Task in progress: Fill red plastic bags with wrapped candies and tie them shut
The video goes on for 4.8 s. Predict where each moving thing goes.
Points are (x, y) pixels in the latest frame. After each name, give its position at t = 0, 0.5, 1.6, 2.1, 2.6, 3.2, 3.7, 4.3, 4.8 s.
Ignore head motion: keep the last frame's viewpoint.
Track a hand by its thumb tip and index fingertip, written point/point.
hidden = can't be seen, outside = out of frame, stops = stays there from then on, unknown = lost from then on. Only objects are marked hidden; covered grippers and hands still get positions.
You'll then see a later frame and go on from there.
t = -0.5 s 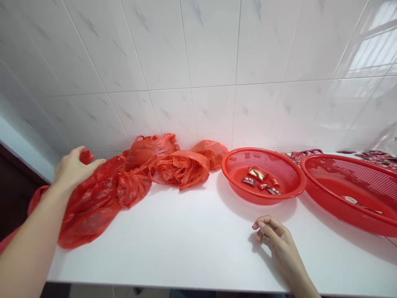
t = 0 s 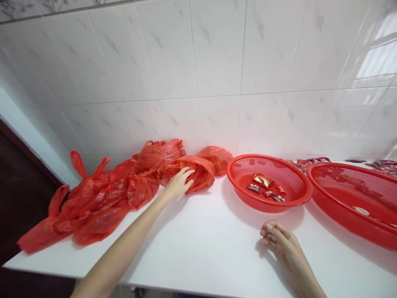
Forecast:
empty red plastic bag: hidden hidden (197, 194) (225, 191) (231, 207) (211, 218) (217, 214) (216, 213) (220, 230)
left hand: (190, 179)/(193, 171) (202, 173)/(200, 174) (192, 182)/(199, 185) (201, 184)/(200, 175) (211, 197)/(206, 175) (207, 194)/(208, 194) (195, 206)/(202, 210) (178, 215)/(201, 198) (187, 230)/(206, 221)
right hand: (267, 223)/(266, 232) (205, 217)/(205, 193) (202, 177)/(203, 181) (217, 176)/(217, 175) (234, 192)/(233, 188) (216, 223)/(213, 203) (234, 207)/(229, 209) (249, 222)/(236, 216) (246, 233)/(238, 223)

